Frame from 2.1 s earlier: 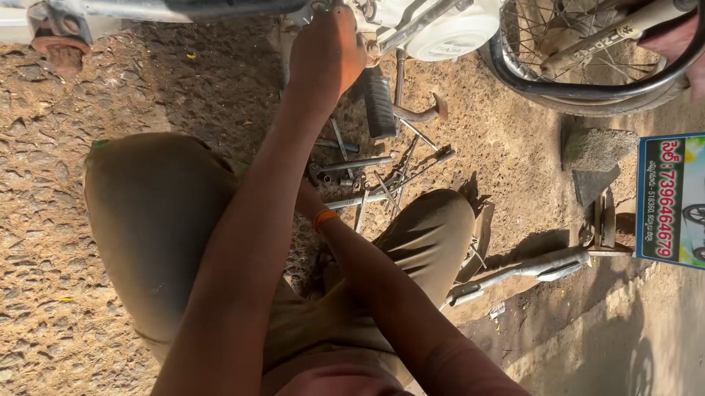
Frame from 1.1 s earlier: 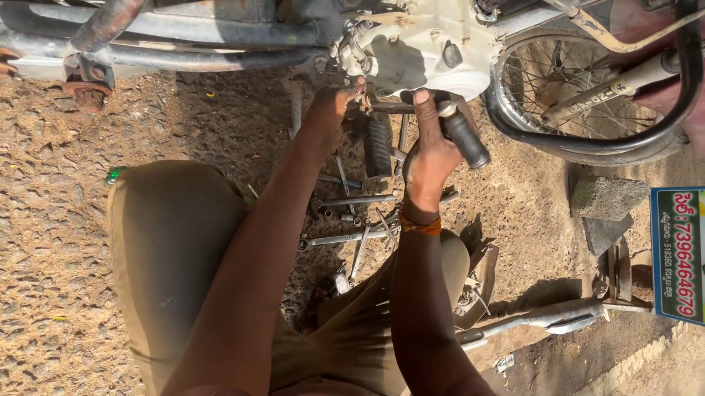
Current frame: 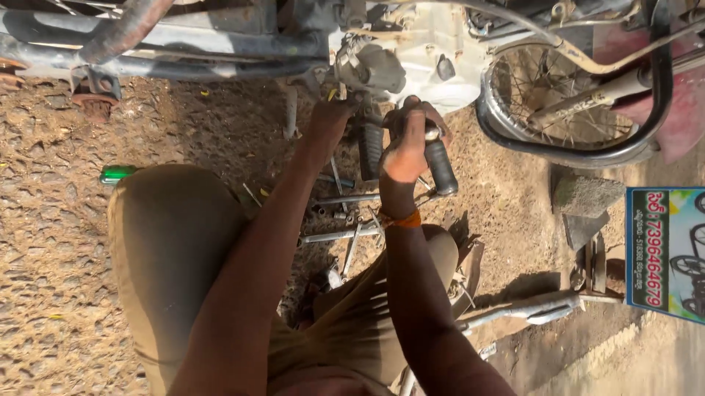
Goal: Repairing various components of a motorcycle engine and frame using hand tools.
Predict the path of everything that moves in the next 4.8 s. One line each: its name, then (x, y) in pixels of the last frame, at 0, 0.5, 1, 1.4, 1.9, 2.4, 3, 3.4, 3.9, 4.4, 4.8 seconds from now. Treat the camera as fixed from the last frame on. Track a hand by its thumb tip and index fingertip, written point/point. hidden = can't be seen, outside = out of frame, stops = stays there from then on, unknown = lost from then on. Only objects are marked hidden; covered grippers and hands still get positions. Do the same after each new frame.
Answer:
kick-start lever with black rubber grip: (427, 130) (433, 127) (402, 100) (366, 72) (365, 77) (433, 117) (474, 171) (463, 152) (467, 118) (425, 141) (432, 138)
left hand: (360, 103)/(351, 122) (360, 106)/(364, 118) (347, 111)/(356, 119) (346, 109)/(353, 114) (338, 123)/(348, 128) (335, 110)/(344, 104) (332, 93)/(339, 111) (297, 78)/(336, 88) (331, 97)/(347, 123) (333, 108)/(331, 131) (364, 125)/(368, 145)
right hand: (419, 123)/(415, 115) (412, 112)/(406, 115) (407, 126)/(409, 127) (436, 119)/(421, 136) (422, 121)/(412, 142) (410, 128)/(406, 146) (392, 121)/(393, 141) (398, 123)/(401, 116) (427, 101)/(425, 126) (401, 108)/(407, 132) (404, 126)/(419, 142)

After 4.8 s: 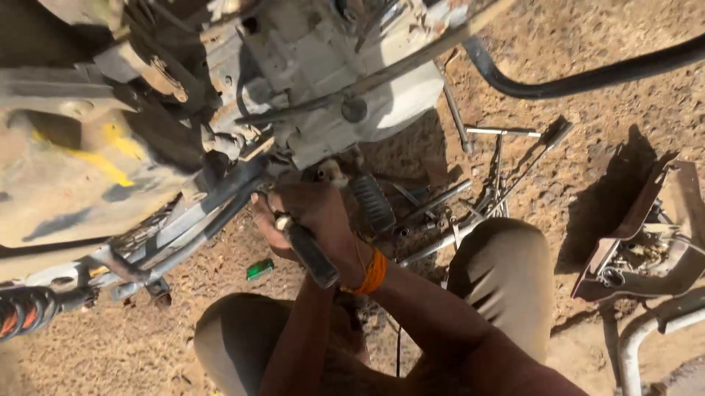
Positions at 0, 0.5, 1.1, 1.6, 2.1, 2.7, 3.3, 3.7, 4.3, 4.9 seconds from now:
kick-start lever with black rubber grip: (286, 224) (370, 237) (375, 103) (361, 120) hidden hidden hidden hidden (448, 128) (448, 128)
left hand: (286, 207)/(302, 219) (309, 199)/(323, 187) (323, 169)/(329, 157) (310, 165)/(324, 158) (303, 173)/(298, 158) (296, 209)/(299, 199) (261, 218)/(249, 209) unknown
right hand: (273, 218)/(294, 223) (327, 250)/(334, 216) (355, 73)/(337, 86) (359, 143)/(367, 121) (668, 300)/(674, 295) (463, 277)/(472, 272) (476, 237)/(482, 240) (493, 210)/(503, 207) (500, 215)/(500, 207) (464, 229)/(476, 216)

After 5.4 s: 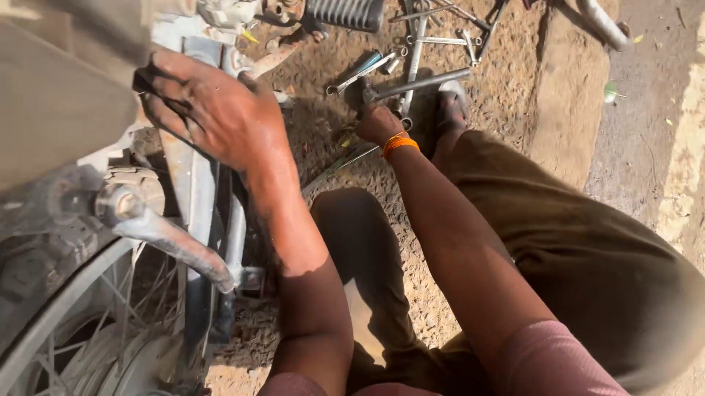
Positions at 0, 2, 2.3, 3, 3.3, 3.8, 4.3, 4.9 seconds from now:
claw hammer with steel handle: (405, 87) (405, 87) (405, 87) (405, 87) (405, 87) (405, 87) (405, 87) (349, 92)
blue chisel: (359, 69) (337, 109) (318, 97) (258, 57) (257, 48) (255, 52) (254, 51) (257, 60)
slim combination spanner: (363, 73) hidden (334, 109) (320, 145) stops
right hand: (365, 128)/(367, 122) (343, 90)/(347, 88) (325, 62)/(323, 52) (301, 153)/(308, 153) (304, 163)/(305, 159) (303, 155)/(306, 154) (323, 117)/(323, 117) (361, 110)/(362, 103)

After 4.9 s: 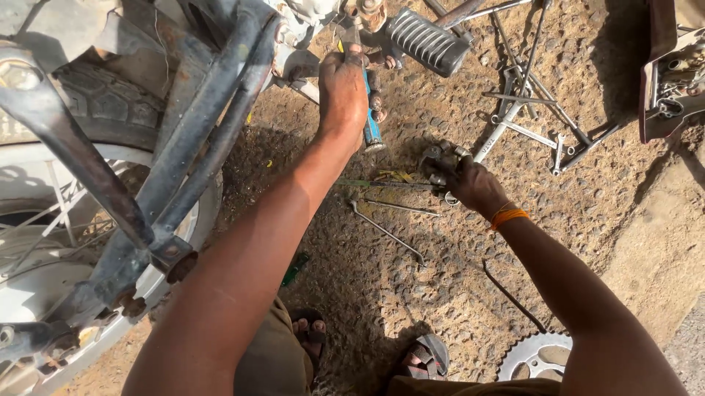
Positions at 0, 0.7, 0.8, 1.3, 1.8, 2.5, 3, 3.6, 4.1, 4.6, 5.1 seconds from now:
claw hammer with steel handle: (449, 167) (510, 253) (468, 244) (392, 242) (392, 256) (416, 187) (400, 269) (414, 211) (420, 256) (436, 238) (478, 214)
blue chisel: (367, 101) (374, 87) (375, 88) (390, 99) (388, 99) (391, 102) (387, 99) (387, 107) (389, 94) (383, 100) (396, 107)
left hand: (353, 45)/(366, 61) (367, 26)/(373, 40) (369, 26)/(376, 40) (383, 40)/(391, 47) (387, 27)/(391, 39) (385, 39)/(390, 48) (383, 40)/(384, 53) (385, 52)/(390, 58) (379, 53)/(379, 47) (376, 35)/(384, 42) (373, 49)/(374, 47)
right hand: (449, 174)/(451, 166) (408, 214)/(432, 191) (405, 223)/(429, 196) (410, 236)/(441, 217) (406, 255)/(431, 232) (427, 211)/(461, 204) (413, 245)/(448, 233) (424, 217)/(458, 208) (426, 248)/(457, 229) (416, 232)/(448, 214) (568, 79)/(556, 59)

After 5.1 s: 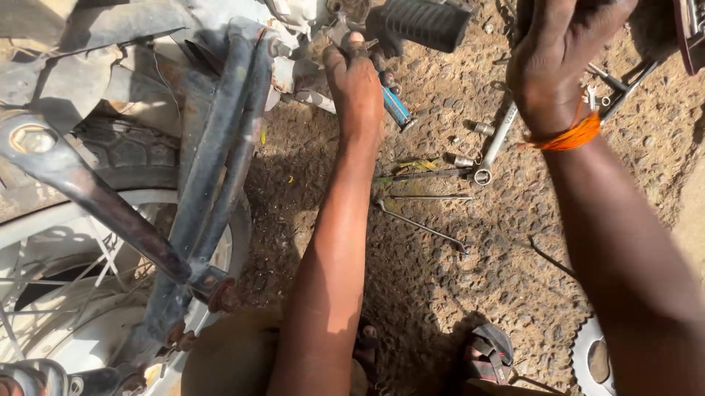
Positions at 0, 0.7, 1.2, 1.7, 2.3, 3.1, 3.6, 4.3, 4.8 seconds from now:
claw hammer with steel handle: (426, 197) (435, 172) (439, 167) (445, 121) (439, 125) (463, 172) (567, 238) (431, 201) (524, 185)
blue chisel: (388, 97) (393, 82) (378, 77) (371, 77) (378, 84) (398, 72) (397, 81) (396, 95) (407, 176)
left hand: (353, 44)/(355, 42) (352, 30)/(363, 37) (345, 39)/(354, 41) (335, 36)/(347, 30) (350, 38)/(357, 62) (348, 41)/(355, 49) (350, 41)/(359, 29) (361, 51)/(368, 68) (408, 148)/(399, 159)
right hand: (547, 33)/(535, 14) (426, 189)/(411, 180) (430, 182)/(408, 178) (404, 122)/(411, 111) (404, 130)/(410, 124) (469, 189)/(453, 170) (547, 231)/(527, 213) (427, 208)/(412, 200) (524, 172)/(516, 177)

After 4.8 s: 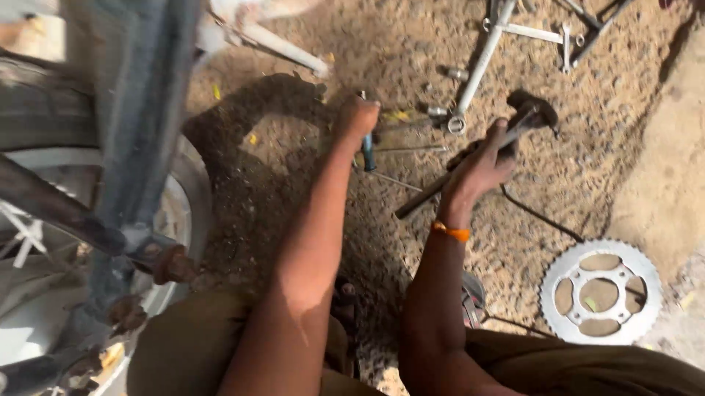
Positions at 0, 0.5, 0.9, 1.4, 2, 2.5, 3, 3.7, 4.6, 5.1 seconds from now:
claw hammer with steel handle: (501, 140) (509, 129) (502, 140) (482, 127) (459, 132) (440, 134) (436, 121) (435, 117) (426, 112) (450, 147)
blue chisel: (367, 141) (445, 201) stops
thin steel punch rod: (428, 148) (428, 148) (414, 133) outside outside outside outside outside outside outside
left hand: (379, 103)/(369, 115) (370, 133)/(370, 131) (371, 163)/(367, 157) (412, 7)/outside (430, 13)/(407, 1) (420, 12)/outside (423, 16)/(394, 11) (423, 31)/(398, 21) (395, 13)/(378, 2) (371, 19)/(371, 2)
right hand: (502, 126)/(493, 132) (505, 114)/(494, 119) (494, 123)/(488, 126) (470, 111)/(464, 118) (447, 119)/(443, 126) (427, 123)/(424, 130) (433, 112)/(416, 127) (427, 111)/(412, 130) (431, 130)/(400, 132) (453, 159)/(416, 151)

